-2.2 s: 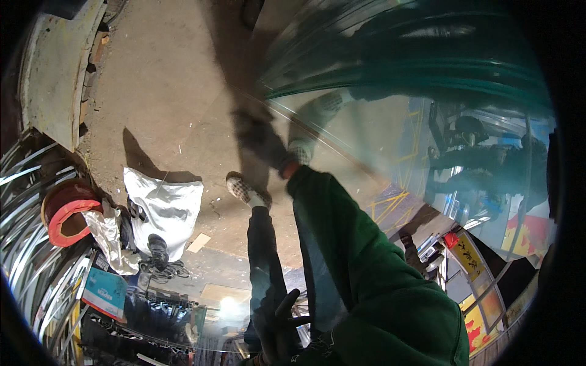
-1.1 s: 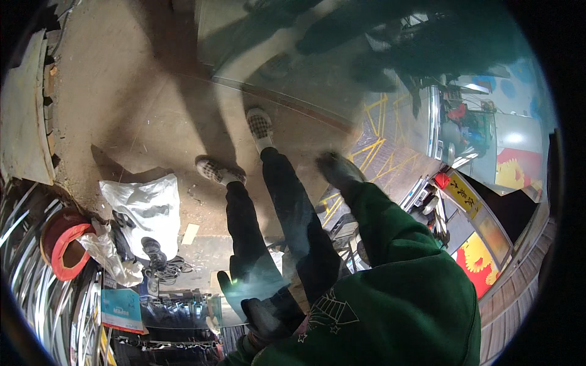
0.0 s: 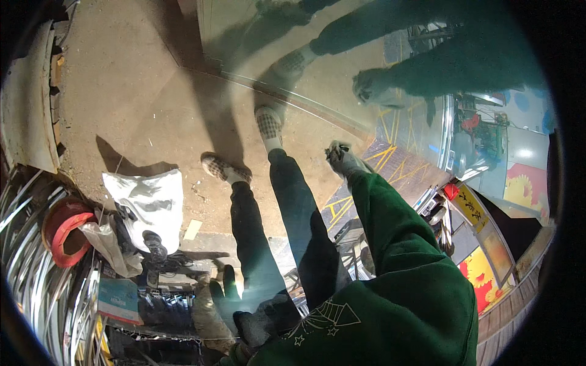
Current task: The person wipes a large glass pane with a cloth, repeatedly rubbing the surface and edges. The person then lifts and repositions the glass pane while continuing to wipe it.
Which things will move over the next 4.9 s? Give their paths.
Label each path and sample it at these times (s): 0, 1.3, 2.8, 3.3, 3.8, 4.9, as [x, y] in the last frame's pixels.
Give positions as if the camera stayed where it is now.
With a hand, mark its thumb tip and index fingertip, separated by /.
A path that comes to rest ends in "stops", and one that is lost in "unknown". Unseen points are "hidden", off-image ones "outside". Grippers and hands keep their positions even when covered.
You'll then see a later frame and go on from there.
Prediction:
large clear glass pane: [247, 178] [298, 258] [338, 235] [341, 218] [337, 215] [306, 208]
off-white cloth bunched with steel wool: [339, 154] [284, 218] [387, 230] [396, 205] [374, 173] [299, 135]
left hand: [226, 292]/[219, 264] [244, 311]/[217, 275] [219, 307]/[203, 264] [204, 315]/[211, 276] [224, 319]/[207, 274] [243, 318]/[212, 286]
right hand: [324, 145]/[325, 149] [306, 249]/[303, 234] [367, 255]/[366, 246] [385, 206]/[388, 204] [361, 191]/[363, 190] [289, 152]/[288, 146]

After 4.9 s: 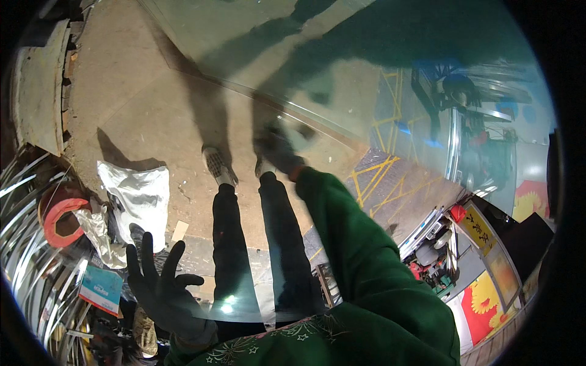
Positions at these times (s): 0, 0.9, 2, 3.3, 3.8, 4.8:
large clear glass pane: [238, 188] [228, 173] [223, 187] [165, 204] [170, 208] [165, 199]
off-white cloth bunched with steel wool: [273, 135] [245, 108] [272, 162] [168, 208] [172, 213] [102, 217]
left hand: [149, 283]/[133, 245] [136, 283]/[134, 251] [149, 282]/[153, 257] [180, 269]/[141, 252] [161, 271]/[146, 247] [149, 274]/[144, 244]
right hand: [262, 151]/[262, 146] [234, 125]/[233, 120] [263, 183]/[259, 165] [173, 236]/[155, 225] [179, 235]/[165, 225] [106, 249]/[87, 235]

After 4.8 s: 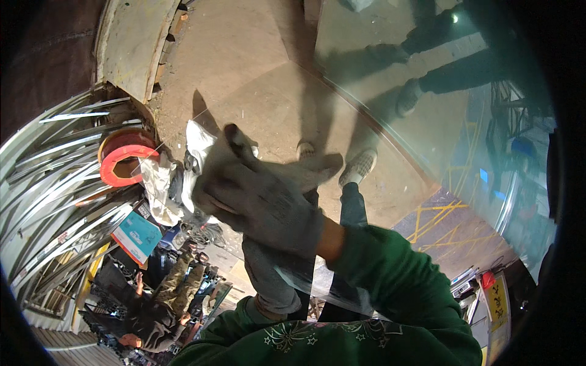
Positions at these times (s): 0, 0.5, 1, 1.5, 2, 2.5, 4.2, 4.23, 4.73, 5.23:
large clear glass pane: [307, 174] [315, 173] [323, 174] [339, 198] [344, 209] [377, 221] [407, 253] [408, 254] [444, 252] [455, 207]
off-white cloth bunched with steel wool: [233, 169] [247, 149] [304, 140] [335, 174] [377, 222] [411, 283] [456, 271] [457, 271] [476, 260] [521, 265]
left hand: [268, 237]/[260, 209] [258, 240]/[259, 209] [262, 237]/[260, 200] [256, 239]/[262, 198] [269, 242]/[256, 201] [308, 229]/[240, 197] [422, 234]/[415, 224] [422, 240]/[416, 230] [448, 206]/[459, 201] [496, 130]/[498, 106]
right hand: [222, 201]/[207, 182] [231, 171]/[226, 153] [324, 128]/[304, 107] [332, 195]/[328, 177] [378, 253]/[379, 232] [396, 318]/[412, 294] [440, 287]/[466, 276] [441, 288]/[467, 277] [460, 273]/[483, 268] [497, 273]/[510, 287]

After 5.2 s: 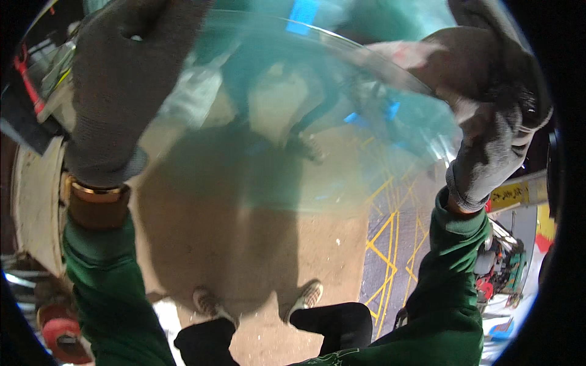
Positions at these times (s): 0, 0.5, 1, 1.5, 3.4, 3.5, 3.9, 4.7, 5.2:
large clear glass pane: [288, 133] [319, 152] [318, 157] [326, 144] hidden hidden [316, 146] [274, 189] [226, 158]
off-white cloth bunched with steel wool: [462, 73] [458, 215] [274, 189] [269, 180] [406, 208] [407, 213] [405, 160] [212, 186] [147, 148]
left hand: [175, 10]/[176, 6] outside outside outside unknown
right hand: [465, 126]/[490, 101] [460, 236]/[479, 219] [287, 204]/[273, 200] [270, 197]/[268, 178] [411, 209]/[408, 206] [414, 214]/[409, 212] [380, 172]/[397, 160] [209, 204]/[209, 196] [161, 149]/[150, 133]

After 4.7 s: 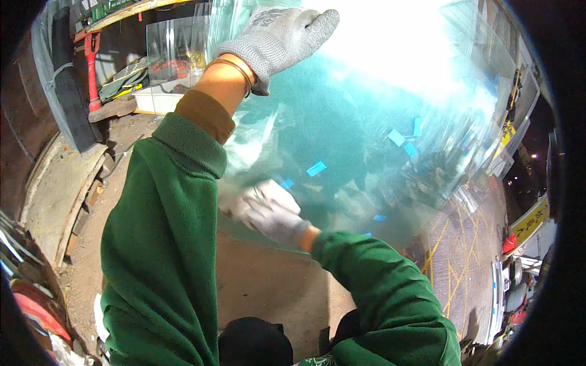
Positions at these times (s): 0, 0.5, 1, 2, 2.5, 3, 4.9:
large clear glass pane: [334, 169] [288, 152] [279, 143] [313, 154] [311, 151] [306, 151] hidden
off-white cloth bunched with steel wool: [259, 201] [204, 153] [190, 63] [219, 170] [227, 187] [221, 209] hidden
left hand: [338, 24]/[314, 17] [343, 31]/[321, 40] [344, 35]/[333, 43] [392, 35]/[375, 12] [402, 38]/[384, 15] [400, 46]/[380, 21] unknown
right hand: [255, 219]/[255, 212] [218, 155]/[211, 139] [199, 98]/[184, 75] [220, 190]/[204, 178] [233, 199]/[218, 189] [225, 216]/[215, 210] [314, 258]/[309, 256]

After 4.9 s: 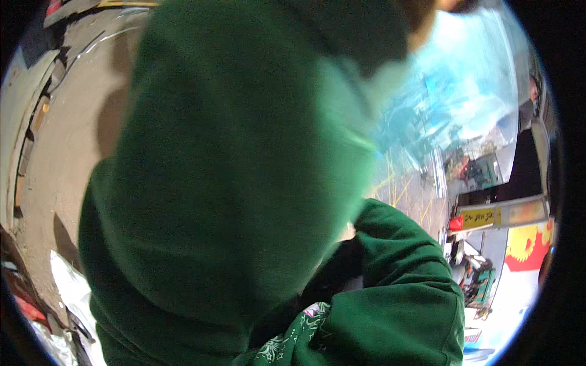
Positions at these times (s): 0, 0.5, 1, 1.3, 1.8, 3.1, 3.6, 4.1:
large clear glass pane: hidden hidden [404, 124] [405, 109] [443, 118] [448, 135] [481, 153] [492, 162]
off-white cloth bunched with steel wool: hidden [248, 158] [382, 163] [358, 84] [471, 88] [504, 147] [506, 165] [506, 161]
right hand: [307, 190]/[300, 186] [241, 155]/[232, 159] [381, 182]/[376, 172] [337, 107]/[348, 80] [442, 109]/[468, 86] [505, 151]/[504, 137] [498, 177]/[508, 147] [517, 146]/[511, 139]

